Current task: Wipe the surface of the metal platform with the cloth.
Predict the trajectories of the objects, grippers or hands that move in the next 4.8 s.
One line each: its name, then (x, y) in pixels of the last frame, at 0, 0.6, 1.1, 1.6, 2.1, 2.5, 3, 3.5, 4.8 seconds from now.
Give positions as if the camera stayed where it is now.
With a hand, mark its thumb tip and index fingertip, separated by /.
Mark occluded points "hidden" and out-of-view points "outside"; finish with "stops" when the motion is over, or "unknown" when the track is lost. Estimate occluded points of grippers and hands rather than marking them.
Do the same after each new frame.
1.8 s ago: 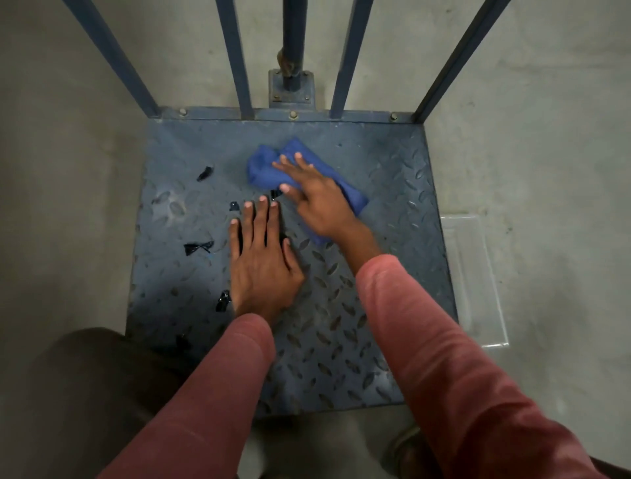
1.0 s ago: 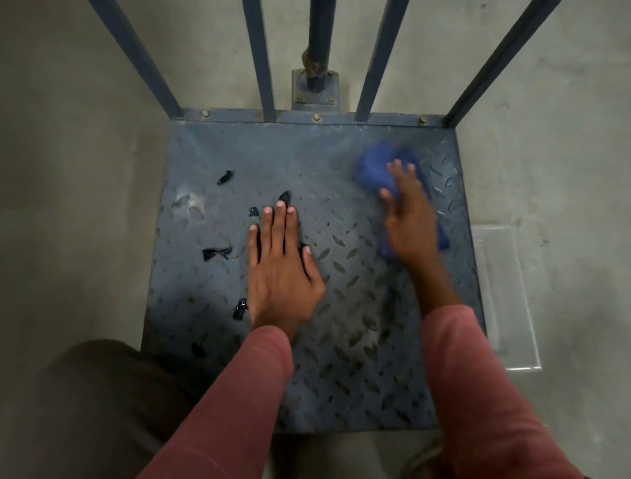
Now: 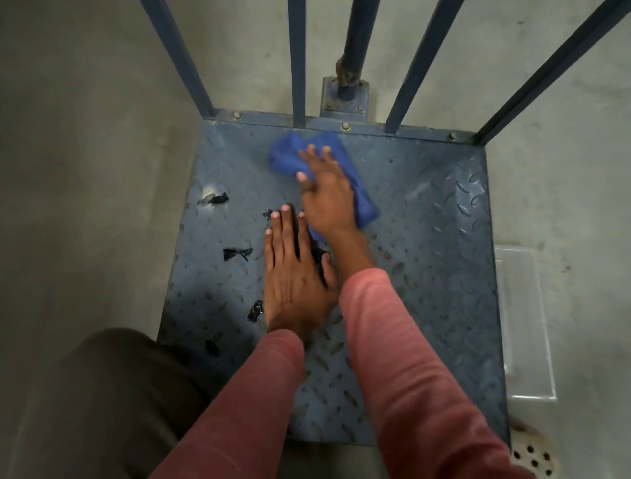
blue cloth: (323, 180) (388, 258) (384, 228) (381, 213) (393, 339) (394, 270) (376, 401) (377, 344) (424, 347)
left hand: (320, 254)/(294, 213) (318, 251)/(298, 214) (320, 251)/(299, 214) (323, 253)/(302, 217) (323, 325)/(304, 273) (314, 402)/(307, 351) (315, 383)/(301, 336) (313, 373)/(296, 324) (297, 389)/(271, 341)
right hand: (306, 176)/(307, 153) (369, 261)/(372, 231) (355, 223)/(362, 193) (355, 205)/(357, 178) (360, 332)/(367, 296) (367, 265)/(369, 233) (343, 397)/(350, 354) (346, 338)/(357, 301) (392, 335)/(408, 300)

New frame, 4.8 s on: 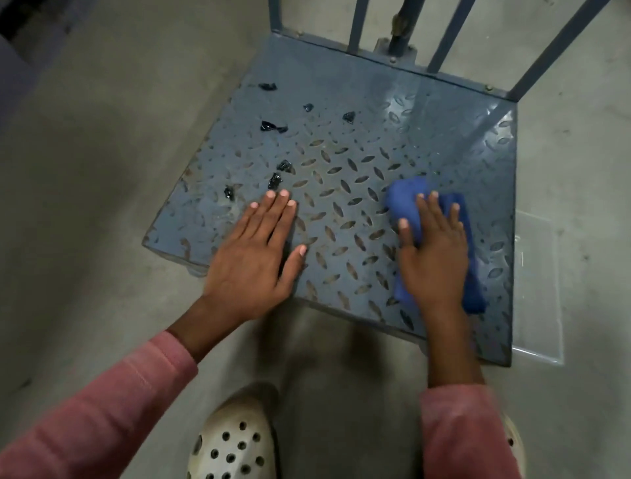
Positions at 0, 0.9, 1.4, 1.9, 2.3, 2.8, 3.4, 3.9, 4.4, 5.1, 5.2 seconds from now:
blue cloth: (434, 242) (359, 257) (384, 195) (417, 166) (428, 152) (398, 131) (400, 101) (393, 99) (317, 84) (379, 112) (371, 111)
triangular black scrap: (349, 117) (349, 117) (349, 117) (349, 117) (349, 117) (375, 137) (381, 103) (371, 106) (301, 94) (357, 118) (350, 117)
long twisted black scrap: (273, 127) (273, 127) (273, 127) (273, 127) (267, 117) (263, 115) stops
crumpled black scrap: (285, 166) (285, 166) (285, 166) (285, 135) (277, 112) (272, 113) stops
crumpled black scrap: (274, 181) (274, 181) (271, 175) (274, 141) (269, 130) (263, 130) stops
left hand: (302, 244)/(287, 199) (289, 242)/(284, 198) (318, 217)/(312, 177) (332, 173)/(317, 133) (329, 151)/(314, 114) (320, 149)/(304, 113) (321, 148)/(306, 109) (321, 148)/(307, 108) (321, 148)/(299, 107) stops
right hand: (404, 220)/(426, 196) (334, 246)/(346, 212) (359, 181)/(376, 153) (398, 151)/(409, 132) (409, 133)/(421, 116) (384, 117)/(397, 99) (393, 92)/(399, 87) (381, 90)/(390, 73) (305, 70)/(312, 51) (359, 104)/(362, 83) (349, 103)/(352, 80)

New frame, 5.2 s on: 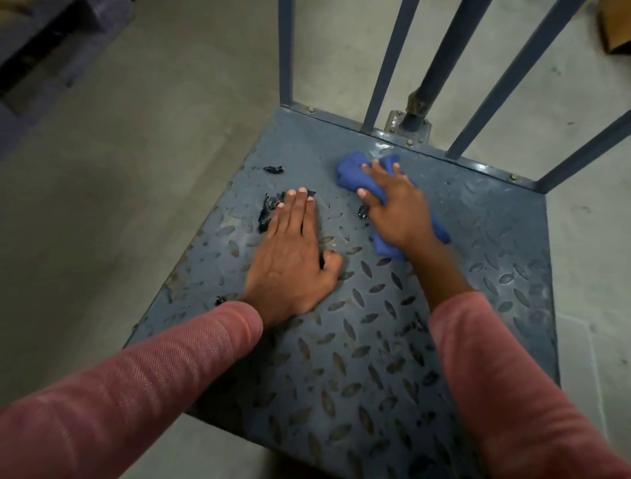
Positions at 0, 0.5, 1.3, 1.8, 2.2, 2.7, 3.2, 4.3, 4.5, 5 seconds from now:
blue cloth: (386, 200) (323, 162) (341, 152) (346, 154) (316, 147) (353, 153) (393, 176) (394, 173) (320, 143) (438, 193)
tiny black scrap: (311, 193) (311, 193) (311, 193) (337, 203) (319, 198) (310, 188) (310, 188) (310, 188) hidden hidden
triangular black scrap: (364, 211) (333, 186) (263, 174) stops
right hand: (363, 191)/(366, 165) (316, 162)/(302, 141) (321, 143)/(326, 129) (333, 145)/(334, 151) (297, 137)/(304, 129) (347, 152)/(339, 146) (374, 162)/(379, 149) (382, 161)/(385, 151) (310, 137)/(312, 121) (421, 186)/(432, 174)

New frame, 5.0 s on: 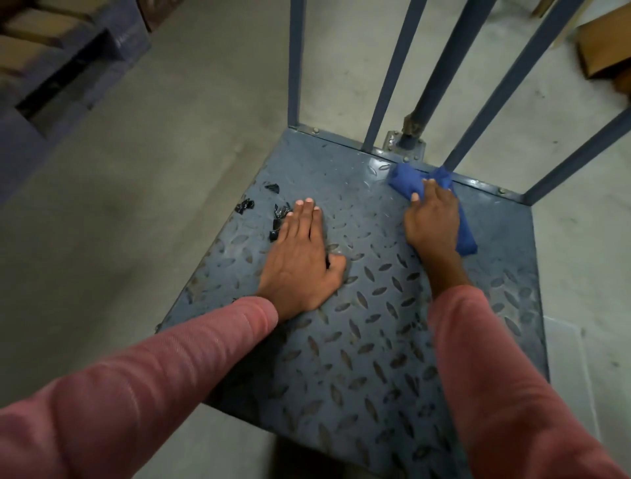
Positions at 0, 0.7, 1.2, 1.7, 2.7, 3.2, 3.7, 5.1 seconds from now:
blue cloth: (432, 204) (336, 174) (343, 175) (303, 168) (381, 326) (398, 252) (400, 352) (364, 413)
left hand: (337, 249)/(314, 204) (336, 250)/(316, 202) (336, 251)/(316, 202) (336, 249)/(316, 204) (319, 254)/(321, 222) (318, 262)/(324, 231) (294, 340)/(289, 289) (271, 404)/(265, 350)
right hand: (417, 199)/(427, 188) (319, 172)/(316, 152) (327, 169)/(326, 149) (292, 172)/(283, 156) (368, 321)/(368, 289) (380, 244)/(387, 218) (379, 339)/(390, 302) (330, 396)/(354, 355)

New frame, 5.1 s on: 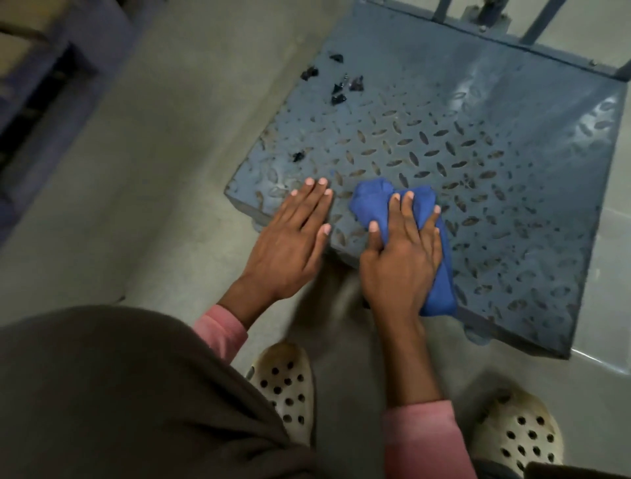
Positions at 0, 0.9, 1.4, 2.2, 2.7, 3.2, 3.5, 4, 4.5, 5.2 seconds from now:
blue cloth: (404, 242) (423, 160) (399, 203) (410, 152) (414, 157) (331, 73) (342, 85) (413, 121) (404, 135) (364, 163)
crumpled black scrap: (310, 73) (310, 73) (310, 73) (310, 73) (310, 73) (310, 73) (302, 78) (247, 155) stops
triangular black scrap: (337, 58) (337, 58) (337, 58) (337, 58) (337, 58) (310, 65) (275, 108) stops
crumpled black scrap: (298, 156) (296, 124) (286, 121) (284, 107) (283, 106) (283, 105) (283, 105) (282, 107) (263, 138) (242, 173)
left hand: (327, 224)/(324, 187) (326, 165)/(324, 125) (325, 156)/(316, 119) (319, 136)/(313, 105) (319, 135)/(310, 106) (320, 134)/(310, 103) (319, 137)/(309, 105) (322, 134)/(309, 101) (314, 134)/(304, 105) (307, 143)/(303, 112)
right hand: (376, 224)/(401, 198) (402, 143)/(418, 119) (378, 188)/(388, 158) (392, 137)/(400, 111) (395, 143)/(406, 120) (327, 50)/(330, 54) (324, 69)/(338, 56) (398, 105)/(418, 86) (385, 126)/(395, 103) (348, 167)/(344, 130)

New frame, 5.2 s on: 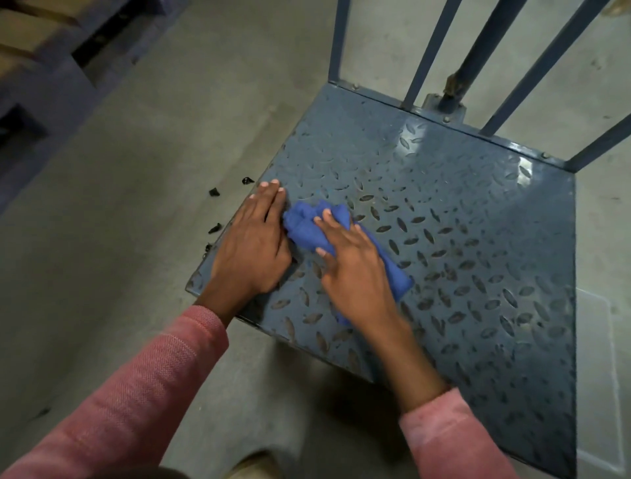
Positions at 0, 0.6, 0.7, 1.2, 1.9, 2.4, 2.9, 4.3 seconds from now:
blue cloth: (343, 252) (346, 211) (345, 200) (335, 234) (315, 181) (312, 180) (351, 202) (314, 216)
left hand: (282, 230)/(277, 193) (285, 223)/(277, 190) (284, 221)/(277, 190) (279, 227)/(276, 193) (283, 219)/(277, 185) (283, 220)/(277, 191) (292, 254)/(285, 213) (263, 343)/(268, 302)
right hand: (327, 255)/(322, 217) (341, 212)/(330, 180) (339, 200)/(330, 170) (315, 232)/(308, 198) (302, 183)/(290, 154) (294, 173)/(287, 145) (331, 191)/(334, 164) (295, 208)/(306, 181)

